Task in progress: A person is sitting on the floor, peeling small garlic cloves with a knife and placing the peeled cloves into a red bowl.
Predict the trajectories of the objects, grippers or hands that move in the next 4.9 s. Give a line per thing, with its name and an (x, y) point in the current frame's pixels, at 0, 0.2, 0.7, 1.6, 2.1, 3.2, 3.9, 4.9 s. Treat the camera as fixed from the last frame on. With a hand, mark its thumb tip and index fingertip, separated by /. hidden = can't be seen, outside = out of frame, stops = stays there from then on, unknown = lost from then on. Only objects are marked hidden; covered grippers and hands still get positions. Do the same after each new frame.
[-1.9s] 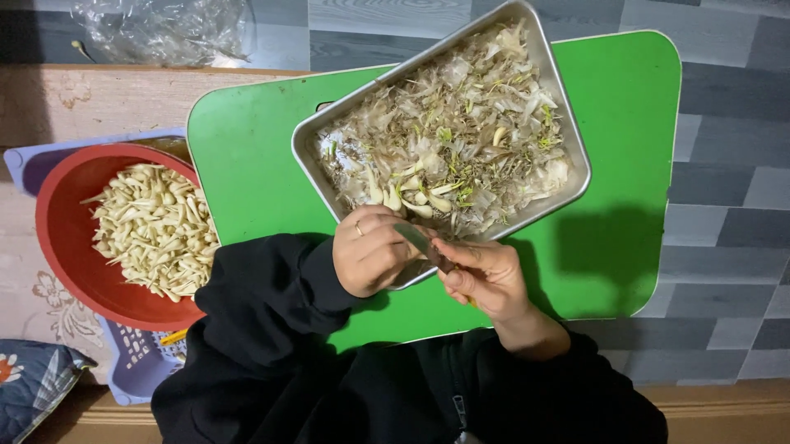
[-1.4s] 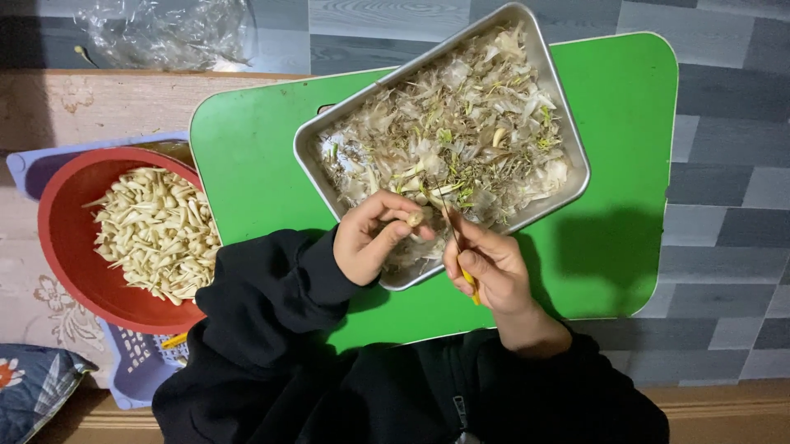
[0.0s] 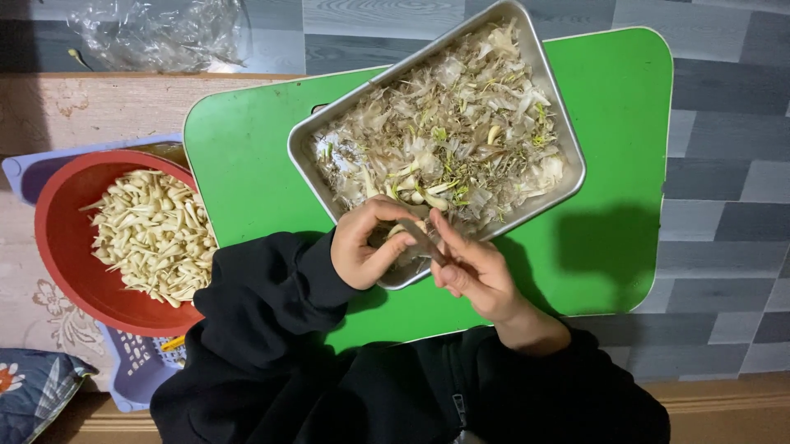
small knife with yellow handle: (441, 258) (436, 258) (441, 252) (427, 250) (428, 256) (472, 230) (424, 245) (432, 249)
left hand: (412, 236)/(412, 220) (410, 235)/(415, 223) (422, 239)/(418, 229) (404, 229)/(419, 235) (413, 245)/(407, 242) (380, 178)/(361, 181) (410, 213)/(385, 217) (417, 224)/(396, 232)
right hand: (444, 270)/(433, 213) (439, 271)/(429, 210) (448, 264)/(439, 208) (437, 268)/(427, 217) (441, 274)/(423, 230) (473, 240)/(498, 176) (431, 261)/(426, 201) (440, 263)/(426, 214)

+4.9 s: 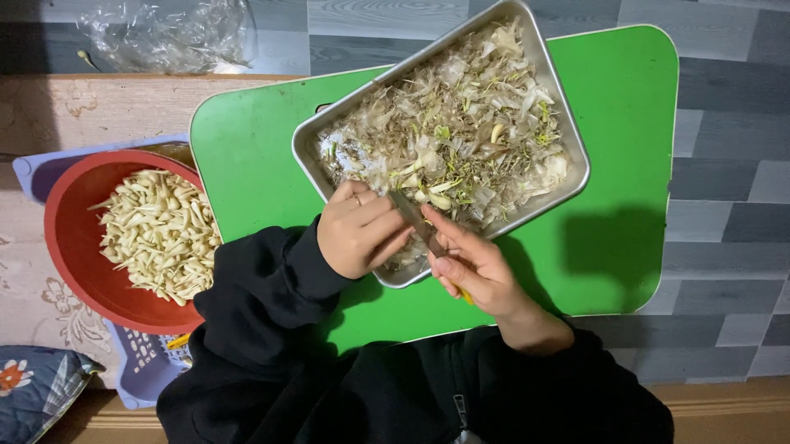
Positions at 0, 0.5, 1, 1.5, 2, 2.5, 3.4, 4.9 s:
small knife with yellow handle: (433, 248) (427, 247) (430, 255) (468, 249) (441, 252) (436, 244) (435, 249) (440, 255)
small pale garlic clove: hidden hidden hidden hidden (404, 218) (421, 207) (419, 219) hidden
left hand: (418, 222)/(397, 230) (410, 215)/(388, 238) (425, 243)/(400, 260) (429, 251)/(413, 250) (402, 212)/(401, 206) (410, 218)/(419, 197) (414, 227)/(409, 220) (426, 237)/(421, 250)
right hand: (442, 262)/(427, 212) (435, 268)/(421, 216) (440, 270)/(429, 236) (470, 245)/(472, 204) (448, 260)/(434, 208) (442, 260)/(437, 199) (443, 263)/(429, 214) (449, 267)/(439, 230)

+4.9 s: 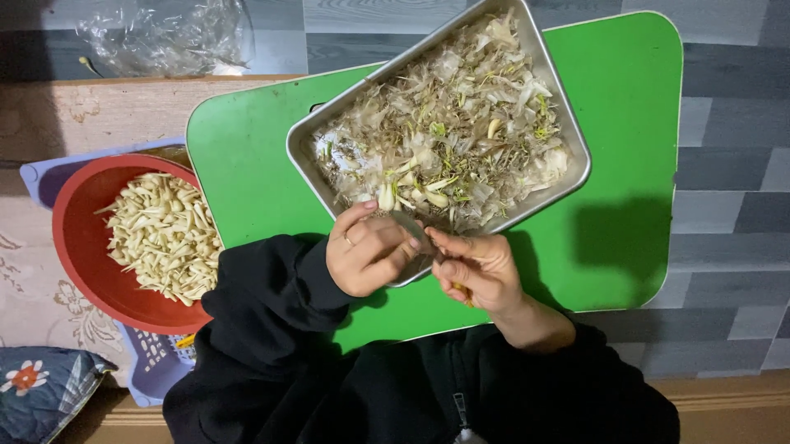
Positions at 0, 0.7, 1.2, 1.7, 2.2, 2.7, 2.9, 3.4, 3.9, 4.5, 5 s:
small knife with yellow handle: (436, 254) (447, 237) (434, 249) (437, 248) (435, 247) (442, 243) (440, 242) stops
left hand: (418, 238)/(414, 250) (406, 220)/(408, 194) (398, 213)/(408, 194) (410, 229)/(409, 198) (400, 221)/(398, 197) (407, 227)/(403, 203) (402, 221)/(402, 214) (411, 222)/(405, 182) (412, 223)/(407, 194) stops
right hand: (446, 266)/(434, 230) (451, 244)/(440, 192) (439, 257)/(430, 199) (438, 255)/(434, 195) (434, 255)/(426, 197) (440, 250)/(432, 192) stops

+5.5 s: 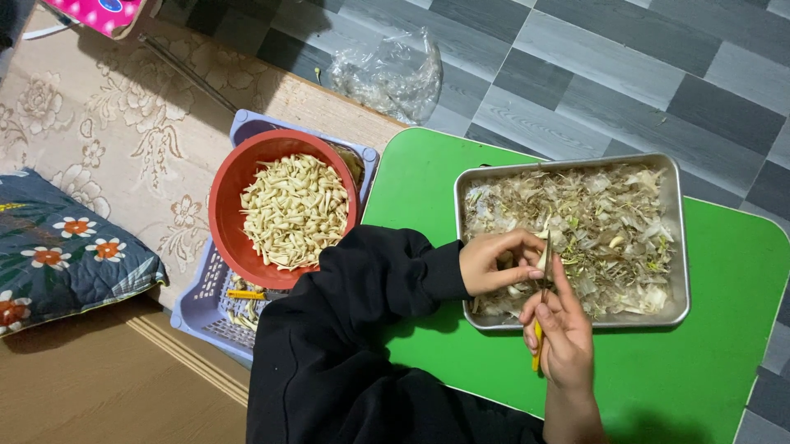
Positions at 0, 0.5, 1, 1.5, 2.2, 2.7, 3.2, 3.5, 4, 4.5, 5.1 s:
small pale garlic clove: (542, 261) (542, 260) (542, 260) (542, 260) (542, 260) (540, 260) (543, 260) (535, 253) (531, 248) (534, 251) (532, 257)

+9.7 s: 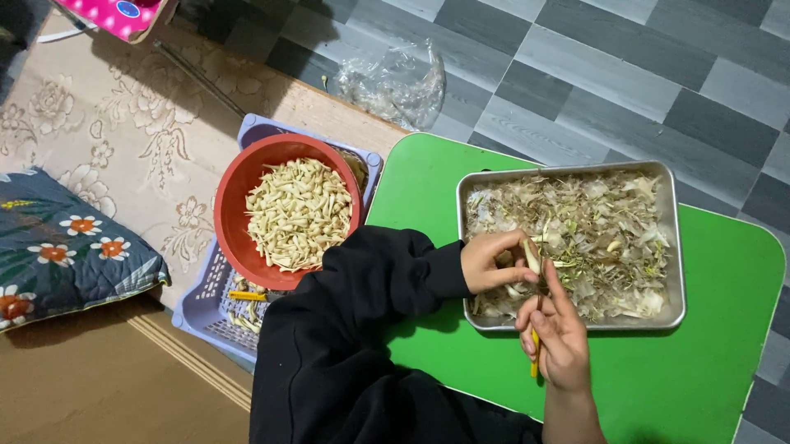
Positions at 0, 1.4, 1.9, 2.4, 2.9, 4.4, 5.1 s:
small knife with yellow handle: (539, 308) (539, 309) (542, 307) (542, 307) (544, 312) (578, 292) (558, 306)
small pale garlic clove: (531, 257) (531, 262) (532, 262) (534, 262) (531, 260) (511, 244) (502, 252)
left hand: (532, 280)/(530, 263) (531, 284)/(532, 264) (533, 281)/(533, 262) (533, 279)/(529, 260) (531, 271)/(530, 253) (514, 246)/(519, 255) (508, 257)/(500, 244)
right hand: (534, 312)/(546, 262) (536, 318)/(542, 267) (540, 315)/(547, 268) (542, 315)/(549, 268) (543, 315)/(552, 269) (575, 300)/(576, 258) (565, 301)/(560, 260)

